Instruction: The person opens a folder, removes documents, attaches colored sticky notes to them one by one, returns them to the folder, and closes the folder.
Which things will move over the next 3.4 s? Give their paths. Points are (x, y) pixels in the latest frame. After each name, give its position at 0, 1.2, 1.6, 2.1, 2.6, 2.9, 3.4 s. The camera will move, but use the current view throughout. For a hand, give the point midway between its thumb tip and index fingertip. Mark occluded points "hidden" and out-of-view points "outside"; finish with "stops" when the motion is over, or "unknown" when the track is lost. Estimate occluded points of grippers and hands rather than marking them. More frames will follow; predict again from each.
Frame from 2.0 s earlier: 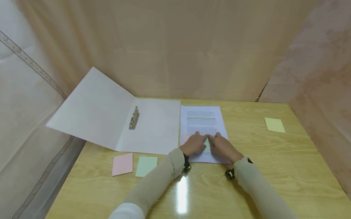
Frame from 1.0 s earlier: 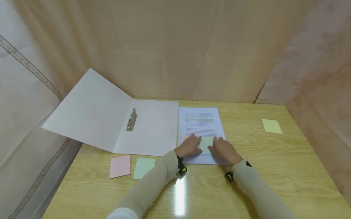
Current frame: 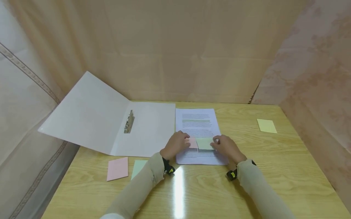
printed document page: (198, 133) (198, 133) (198, 134) (198, 130) (196, 126) (188, 123) hidden
left hand: (191, 141) (194, 160) (196, 155) (195, 152) (188, 147) (180, 143) unknown
right hand: (212, 142) (213, 144) (212, 144) (224, 130) (225, 130) (217, 136) unknown

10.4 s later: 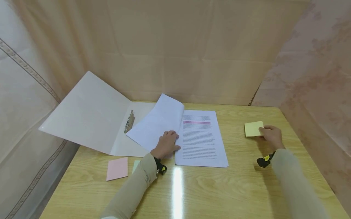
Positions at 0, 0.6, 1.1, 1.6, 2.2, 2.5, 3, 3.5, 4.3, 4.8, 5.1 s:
yellow sticky note pad: (254, 128) (241, 126) (228, 125) (219, 129) (212, 132) (208, 134) (201, 139) (200, 141) (197, 143) (197, 144) (196, 146)
left hand: (180, 141) (180, 141) (180, 139) (182, 138) (191, 136) (192, 135) (193, 137) stops
right hand: (261, 127) (247, 125) (235, 124) (227, 128) (220, 130) (216, 132) (209, 137) (207, 136) (199, 142) (195, 148) (195, 148)

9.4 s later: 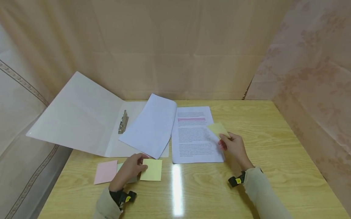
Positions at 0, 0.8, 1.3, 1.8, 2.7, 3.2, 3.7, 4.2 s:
yellow sticky note: (218, 130) (216, 132) (212, 133) (210, 133) (203, 134) (201, 137) (198, 140) (195, 143)
left hand: (148, 163) (148, 158) (155, 150) (163, 145) (176, 144) (183, 142) (186, 142) (186, 143)
right hand: (221, 136) (220, 135) (218, 134) (217, 135) (211, 136) (208, 139) (204, 142) (200, 143)

